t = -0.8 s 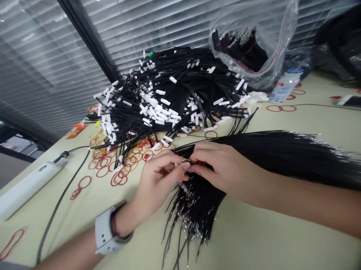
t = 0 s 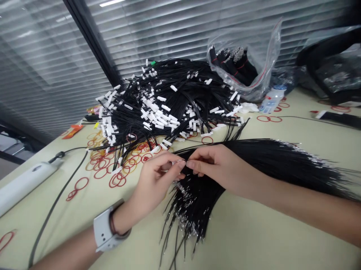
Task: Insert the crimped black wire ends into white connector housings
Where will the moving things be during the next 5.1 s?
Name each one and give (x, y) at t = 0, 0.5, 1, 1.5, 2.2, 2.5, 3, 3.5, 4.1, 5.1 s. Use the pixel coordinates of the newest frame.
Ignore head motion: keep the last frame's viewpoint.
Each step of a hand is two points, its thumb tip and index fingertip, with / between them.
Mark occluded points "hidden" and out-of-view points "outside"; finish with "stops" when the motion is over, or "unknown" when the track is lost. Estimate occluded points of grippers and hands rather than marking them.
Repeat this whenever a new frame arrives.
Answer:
white connector housing with black wires: (183, 162) (177, 161) (181, 166) (181, 167) (181, 168) (181, 168) (182, 170) (182, 171) (183, 172) (182, 174)
left hand: (185, 162)/(186, 166) (183, 167)/(184, 154) (187, 173)/(189, 162) (187, 173)/(190, 163) (187, 175)/(189, 161) (186, 175)/(189, 163) (188, 177)/(191, 164) (190, 178)/(192, 166) (189, 179)/(192, 168) (190, 181)/(195, 170)
right hand: (187, 163)/(189, 171) (193, 165)/(199, 175) (194, 169)/(199, 182) (196, 171)/(198, 183) (200, 173)/(196, 182) (198, 172)/(196, 181) (197, 170)/(198, 180) (197, 174)/(201, 186) (197, 177)/(202, 189) (195, 177)/(196, 187)

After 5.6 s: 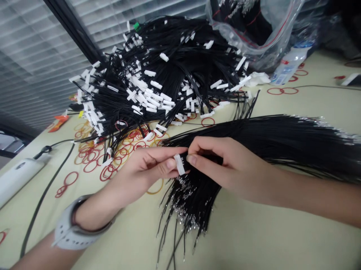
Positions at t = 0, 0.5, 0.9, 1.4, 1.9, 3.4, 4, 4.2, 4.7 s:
white connector housing with black wires: (180, 164) (185, 176) (184, 164) (182, 160) (182, 165) (183, 163) (185, 168) (186, 167) (186, 162)
left hand: (182, 162)/(190, 151) (185, 175)/(193, 162) (187, 163)/(194, 154) (183, 159)/(187, 161) (184, 164)/(188, 162) (184, 157)/(187, 162) (190, 165)/(188, 166) (190, 165)/(190, 165) (188, 160)/(190, 161)
right hand: (191, 157)/(195, 167) (195, 170)/(198, 182) (194, 159)/(194, 168) (191, 157)/(195, 167) (192, 163)/(195, 172) (193, 159)/(202, 165) (192, 162)/(199, 170) (192, 164)/(198, 171) (196, 154)/(205, 162)

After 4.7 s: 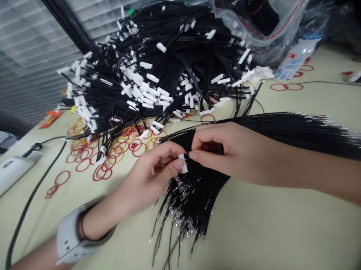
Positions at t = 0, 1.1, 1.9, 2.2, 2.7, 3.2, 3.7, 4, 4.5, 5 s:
white connector housing with black wires: (183, 164) (184, 167) (181, 165) (179, 162) (180, 164) (180, 164) (180, 164) (181, 168) (180, 163) (176, 161)
right hand: (194, 155)/(203, 163) (204, 162)/(213, 167) (200, 159)/(196, 162) (198, 144)/(190, 147) (198, 155)/(197, 159) (197, 159)/(196, 161) (197, 158)/(196, 162) (194, 160)/(193, 168) (199, 162)/(195, 163) (205, 155)/(209, 162)

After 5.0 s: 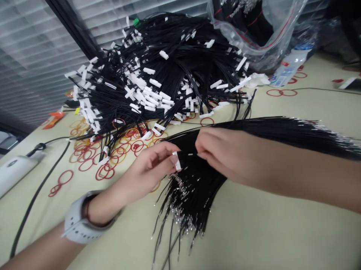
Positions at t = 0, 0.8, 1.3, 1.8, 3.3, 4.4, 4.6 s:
white connector housing with black wires: (177, 161) (180, 161) (181, 163) (177, 160) (184, 169) stops
left hand: (182, 157)/(185, 158) (182, 157)/(185, 156) (185, 161)/(187, 160) (182, 155)/(182, 153) (188, 167)/(190, 164) (191, 169)/(193, 166) (189, 166)/(191, 163)
right hand: (204, 156)/(208, 162) (204, 165)/(202, 171) (200, 163)/(192, 167) (212, 198)/(215, 203) (211, 176)/(209, 183) (207, 176)/(201, 175) (209, 181)/(204, 181)

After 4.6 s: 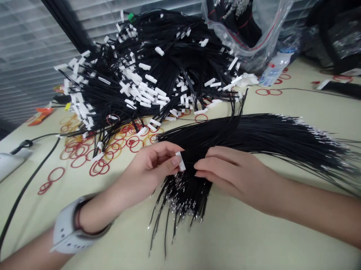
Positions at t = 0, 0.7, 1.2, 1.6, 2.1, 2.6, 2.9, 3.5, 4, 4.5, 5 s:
white connector housing with black wires: (180, 161) (174, 156) (174, 156) (172, 155) (171, 156) (169, 154) (168, 155) (170, 158) (172, 158) (172, 161) (175, 164)
single crimped black wire: hidden hidden hidden (202, 194) (194, 181) (190, 176) (185, 178) (195, 188) (200, 164) (196, 167) (193, 168)
left hand: (183, 157)/(185, 155) (181, 151)/(181, 150) (179, 152)/(178, 149) (176, 151)/(177, 148) (175, 151)/(176, 149) (172, 150)/(174, 148) (172, 150)/(173, 148) (173, 154)/(176, 153) (176, 153)/(178, 153) (176, 155)/(180, 153) (177, 159)/(181, 156)
right hand: (202, 171)/(198, 172) (205, 183)/(186, 165) (207, 229)/(193, 227) (208, 200)/(204, 208) (203, 180)/(201, 191) (187, 175)/(190, 184) (182, 179)/(181, 186) (187, 191)/(193, 203) (207, 167)/(210, 180) (205, 170)/(206, 183) (201, 169)/(203, 180)

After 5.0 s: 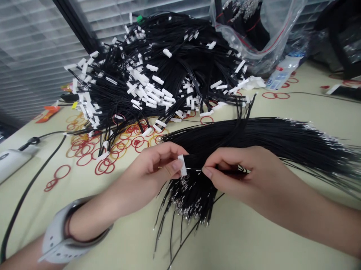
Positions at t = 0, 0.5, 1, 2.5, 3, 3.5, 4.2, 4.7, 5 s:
white connector housing with black wires: (183, 166) (183, 167) (183, 161) hidden hidden hidden outside stops
left hand: (184, 161)/(189, 157) (188, 164)/(191, 162) (189, 157)/(188, 155) (262, 163)/(237, 128) (260, 155)/(237, 123) unknown
right hand: (209, 171)/(211, 183) (204, 173)/(204, 183) (202, 175)/(197, 170) unknown

